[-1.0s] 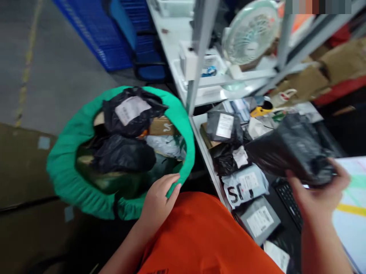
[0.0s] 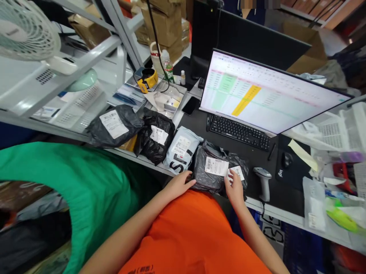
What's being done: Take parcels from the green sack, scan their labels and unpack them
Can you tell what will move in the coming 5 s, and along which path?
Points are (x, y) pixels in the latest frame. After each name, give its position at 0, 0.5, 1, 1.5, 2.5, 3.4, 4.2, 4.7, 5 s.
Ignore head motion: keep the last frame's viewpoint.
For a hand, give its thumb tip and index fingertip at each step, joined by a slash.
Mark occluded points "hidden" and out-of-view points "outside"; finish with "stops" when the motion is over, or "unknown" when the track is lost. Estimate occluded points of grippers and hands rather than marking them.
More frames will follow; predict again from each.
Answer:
dark gray plastic parcel: (212, 167) (205, 166) (204, 167) (205, 166) (202, 163) (267, 181) stops
gray handheld barcode scanner: (264, 180) (264, 180) (264, 180) (264, 180) (289, 197) (299, 207) (293, 198) (290, 200) (263, 184)
left hand: (194, 180)/(193, 174) (177, 199)/(176, 189) (177, 194)/(176, 187) (196, 171)/(190, 167) (199, 174)/(192, 166) (257, 195)/(254, 190) (232, 184)/(231, 182) (231, 186)/(230, 184) (229, 187)/(229, 186)
right hand: (225, 177)/(226, 170) (214, 171)/(217, 170) (215, 175)/(218, 174) (247, 182)/(246, 175) (282, 202)/(282, 208) (293, 209)/(292, 212) (286, 200)/(288, 205) (282, 201)/(276, 198) (262, 194)/(255, 186)

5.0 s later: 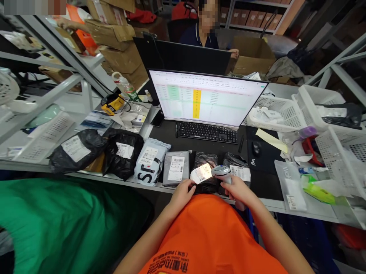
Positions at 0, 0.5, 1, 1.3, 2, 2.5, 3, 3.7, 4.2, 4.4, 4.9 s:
gray handheld barcode scanner: (223, 175) (197, 164) (176, 163) (164, 160) (142, 161) (110, 148) (105, 150) (111, 137) (119, 141) (114, 143) (110, 144)
left hand: (194, 186)/(196, 185) (178, 191)/(180, 189) (159, 197)/(162, 196) (156, 199)/(159, 197) (143, 205)/(147, 203) (139, 209)/(142, 206) (137, 207)/(140, 205) (128, 156)/(127, 148) (123, 154)/(122, 147) (128, 156)/(129, 150) (128, 158)/(130, 154)
right hand: (221, 185)/(218, 180) (195, 175)/(196, 174) (177, 174)/(177, 174) (163, 170)/(164, 168) (142, 169)/(142, 171) (109, 157)/(113, 157) (108, 158)/(110, 160) (109, 147)/(114, 146) (118, 149)/(121, 148) (115, 150)/(116, 152) (111, 153)/(113, 155)

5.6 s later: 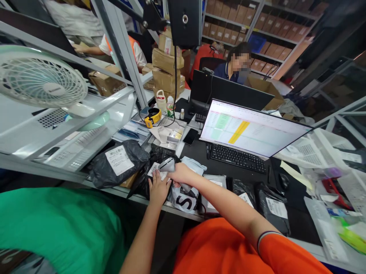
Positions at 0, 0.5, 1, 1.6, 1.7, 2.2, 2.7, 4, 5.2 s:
gray handheld barcode scanner: (168, 166) (171, 166) (185, 161) (185, 186) (192, 188) (187, 186) (189, 186) (182, 192) (185, 167)
left hand: (168, 181)/(166, 176) (168, 180)/(165, 176) (173, 185)/(171, 175) (194, 189)/(190, 184) (200, 189)/(195, 185) (199, 185)/(192, 184) (202, 187)/(195, 185) (195, 193)/(188, 193) (172, 194)/(170, 187)
right hand: (169, 177)/(171, 182) (171, 178)/(175, 182) (179, 174)/(179, 175) (194, 201)/(188, 188) (207, 194)/(202, 182) (248, 169)/(250, 167) (246, 175)/(242, 171) (243, 190)/(238, 182) (186, 178)/(186, 177)

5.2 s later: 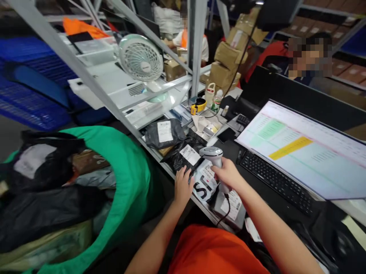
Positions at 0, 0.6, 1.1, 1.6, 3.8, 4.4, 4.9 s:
gray handheld barcode scanner: (213, 157) (191, 146) (201, 164) (248, 214) outside outside outside
left hand: (193, 176)/(193, 169) (199, 169)/(195, 158) (197, 169)/(196, 161) (193, 159)/(189, 150) (228, 209)/(224, 194) (230, 217)/(228, 198) (215, 202)/(213, 189)
right hand: (211, 167)/(211, 167) (192, 154)/(193, 157) (204, 164)/(207, 164) (246, 228)/(243, 215) outside (284, 245)/(282, 232) (235, 217)/(233, 207)

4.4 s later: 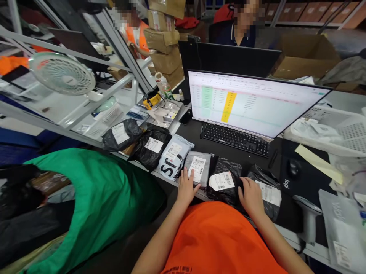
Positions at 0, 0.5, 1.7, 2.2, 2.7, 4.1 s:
black computer mouse: (293, 168) (293, 168) (282, 172) (289, 166) (289, 166) (295, 164)
left hand: (198, 184)/(193, 170) (181, 177)/(177, 167) (160, 157)/(152, 154) (182, 183)/(176, 177) (189, 190)/(186, 184) (197, 188)/(195, 182)
right hand: (240, 187)/(239, 179) (194, 181)/(193, 175) (276, 170)/(279, 166) (285, 165)/(297, 162) (285, 165)/(294, 161) (294, 168)/(306, 165)

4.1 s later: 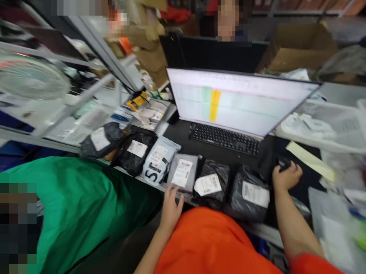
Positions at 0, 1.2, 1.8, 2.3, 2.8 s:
dark gray plastic parcel: (251, 195) (223, 179) (212, 183) (214, 182) (211, 184)
slim black utility knife: (262, 158) (262, 158) (264, 154) (262, 165) (233, 183)
left hand: (180, 196)/(179, 189) (188, 182)/(188, 171) (199, 184)/(197, 172) (194, 180)/(193, 184) (190, 179)/(191, 182)
right hand: (282, 167)/(295, 164) (233, 200)/(231, 187) (259, 159)/(263, 158) (262, 172)/(259, 164) (248, 197)/(234, 184)

